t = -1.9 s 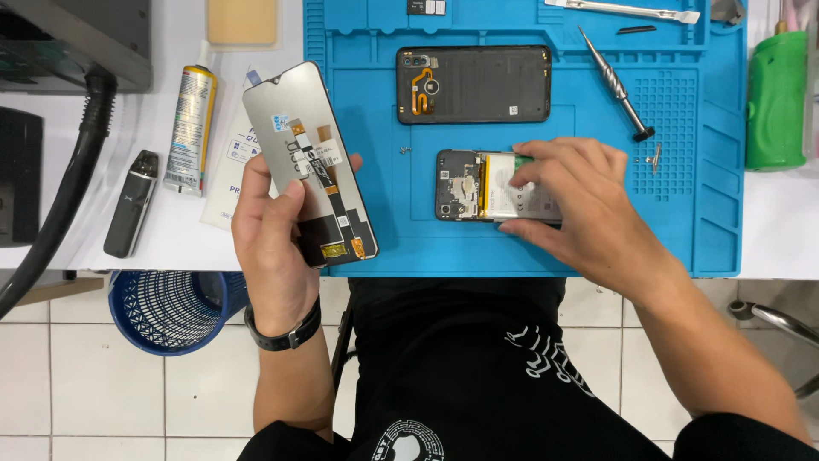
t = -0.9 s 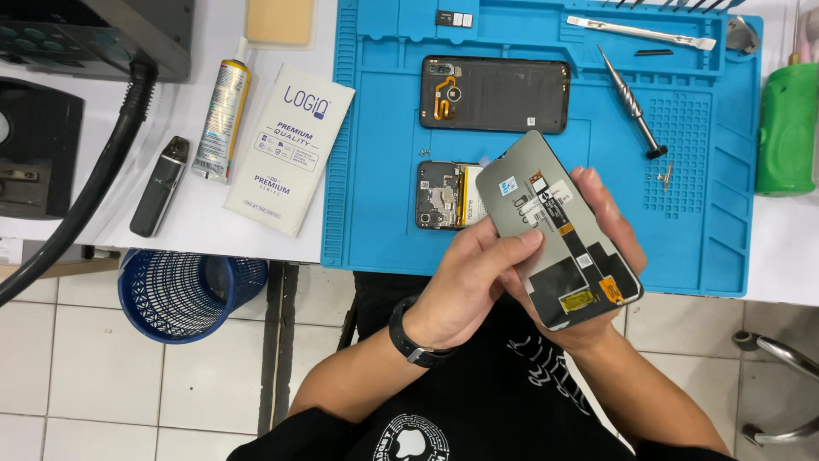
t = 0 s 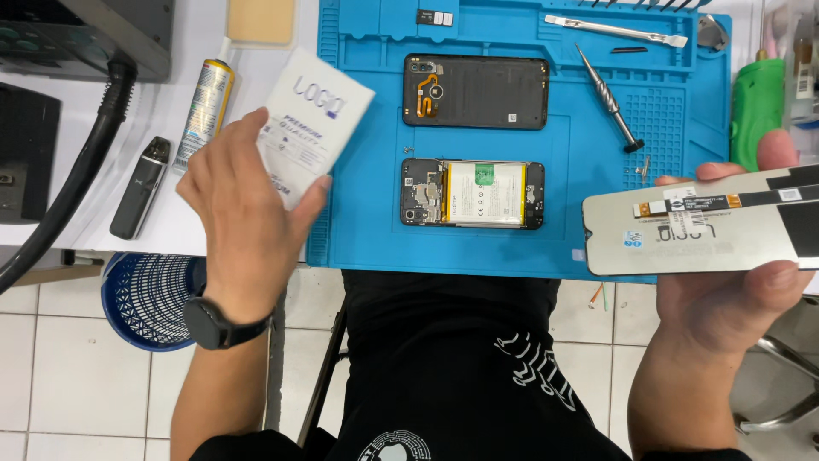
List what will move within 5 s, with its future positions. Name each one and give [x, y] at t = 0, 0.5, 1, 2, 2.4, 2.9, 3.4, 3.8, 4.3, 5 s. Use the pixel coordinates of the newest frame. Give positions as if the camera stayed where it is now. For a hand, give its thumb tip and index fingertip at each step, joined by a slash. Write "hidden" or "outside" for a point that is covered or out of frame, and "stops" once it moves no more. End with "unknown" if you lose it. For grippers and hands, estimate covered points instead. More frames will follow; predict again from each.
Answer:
replacement phone screen: [717, 224] [757, 247] [617, 205] [487, 185] [485, 185] [494, 192] stops
white LOGIQ envelope: [307, 131] [567, 195] [546, 199] stops
left hand: [323, 180]/[259, 118] [544, 236]/[584, 150] [573, 225]/[574, 148] [428, 171]/[424, 176] [423, 166]/[420, 173] [411, 164]/[411, 179] [417, 163]/[416, 147] [411, 159]/[417, 146] [401, 205]/[408, 176] [383, 201]/[405, 178]
right hand: [778, 267]/[774, 143] [793, 311]/outside [584, 285]/[635, 101] [478, 233]/[461, 135] [490, 259]/[455, 132] [472, 166]/[476, 176] [486, 193]/[483, 189] [476, 186]/[458, 198] [476, 182]/[474, 195] [471, 183]/[471, 199]

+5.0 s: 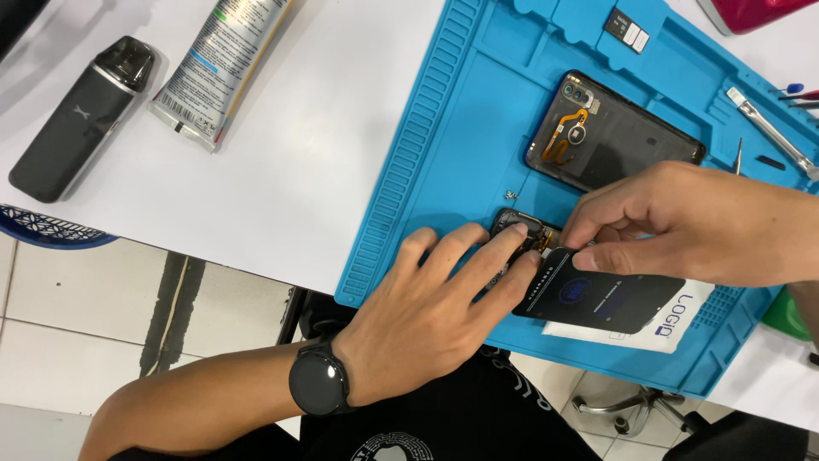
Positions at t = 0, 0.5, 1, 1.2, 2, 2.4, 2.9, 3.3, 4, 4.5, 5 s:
left hand: [495, 283]/[528, 257] [501, 287]/[526, 250] [505, 290]/[529, 254] [506, 290]/[529, 255] [502, 290]/[532, 256] [509, 287]/[532, 257] [515, 288]/[534, 259] [514, 288]/[531, 258] [507, 288]/[531, 260] [513, 285]/[527, 262] [514, 274]/[523, 257]

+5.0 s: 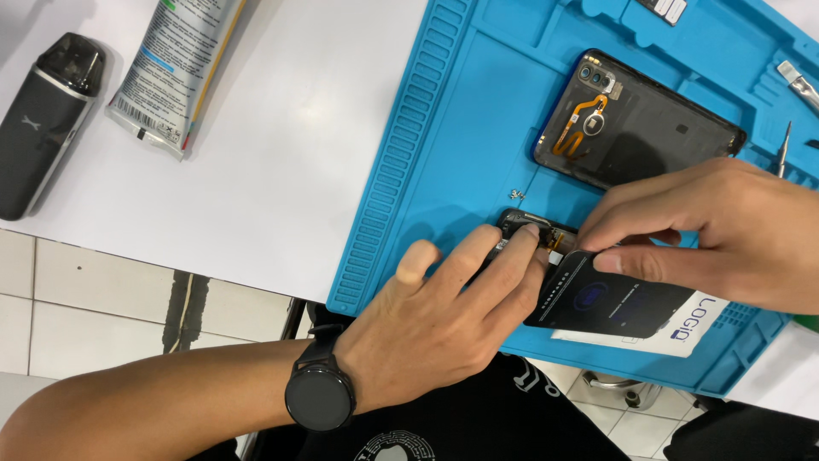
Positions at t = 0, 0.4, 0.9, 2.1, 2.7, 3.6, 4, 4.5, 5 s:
silver precision screwdriver: [782, 154] [782, 154] [782, 154] [782, 154] [782, 154] [782, 154] [782, 154] [782, 154] [768, 191]
left hand: [514, 285]/[527, 263] [517, 288]/[528, 266] [520, 292]/[528, 266] [515, 290]/[530, 256] [515, 284]/[549, 244] [522, 285]/[545, 238] [506, 280]/[534, 256] [492, 266]/[519, 268] [487, 292]/[536, 261]
right hand: [602, 266]/[577, 264] [606, 265]/[582, 262] [604, 268]/[579, 263] [601, 261]/[575, 257] [601, 265]/[566, 253] [598, 268]/[571, 254] [610, 256]/[576, 232] [746, 279]/[739, 250] [737, 200]/[776, 196]

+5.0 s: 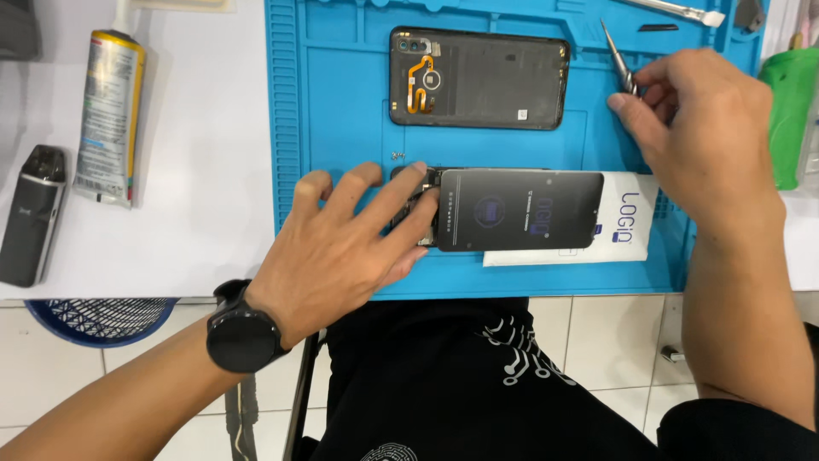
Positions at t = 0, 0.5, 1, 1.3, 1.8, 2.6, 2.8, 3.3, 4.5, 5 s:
silver precision screwdriver: [630, 82] [644, 100] stops
left hand: [415, 246]/[424, 197] [412, 246]/[420, 211] [419, 248]/[421, 213] stops
right hand: [618, 101]/[645, 84] [664, 128]/[668, 118] [450, 316]/[451, 259] [443, 314]/[446, 252] [444, 316]/[447, 252] [449, 310]/[448, 250] [449, 304]/[449, 251] stops

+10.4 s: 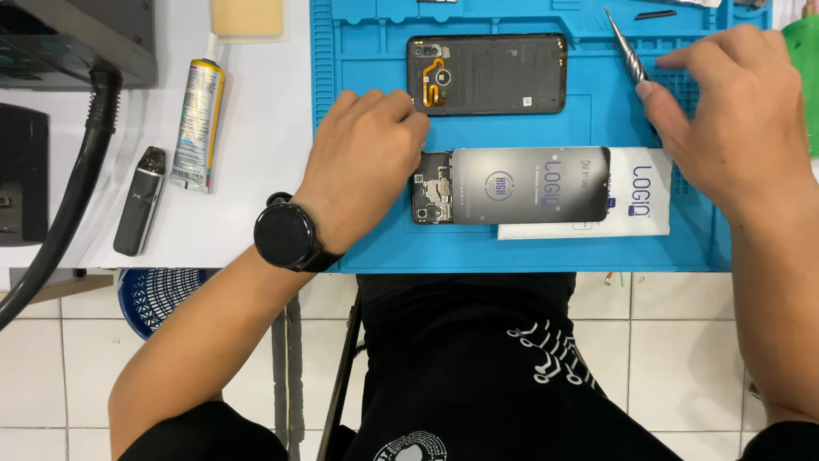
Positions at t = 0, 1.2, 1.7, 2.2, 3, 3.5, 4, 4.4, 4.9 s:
silver precision screwdriver: [635, 67] [693, 93] [635, 178] [552, 220] [474, 224] [445, 219] [444, 218] [439, 218] hidden
tiny screw: hidden hidden [445, 190] [446, 217] hidden hidden hidden hidden hidden
left hand: [391, 139]/[394, 155] [402, 112]/[394, 127] [420, 183]/[435, 188] [424, 204]/[445, 226] [399, 214]/[426, 192] [404, 246]/[436, 209] stops
right hand: [647, 85]/[669, 61] [704, 97]/[709, 78] [707, 191]/[683, 165] [633, 238]/[600, 208] [517, 232]/[510, 218] [517, 204]/[478, 224] [510, 201]/[485, 225] [517, 205]/[494, 229] [509, 207]/[502, 214]

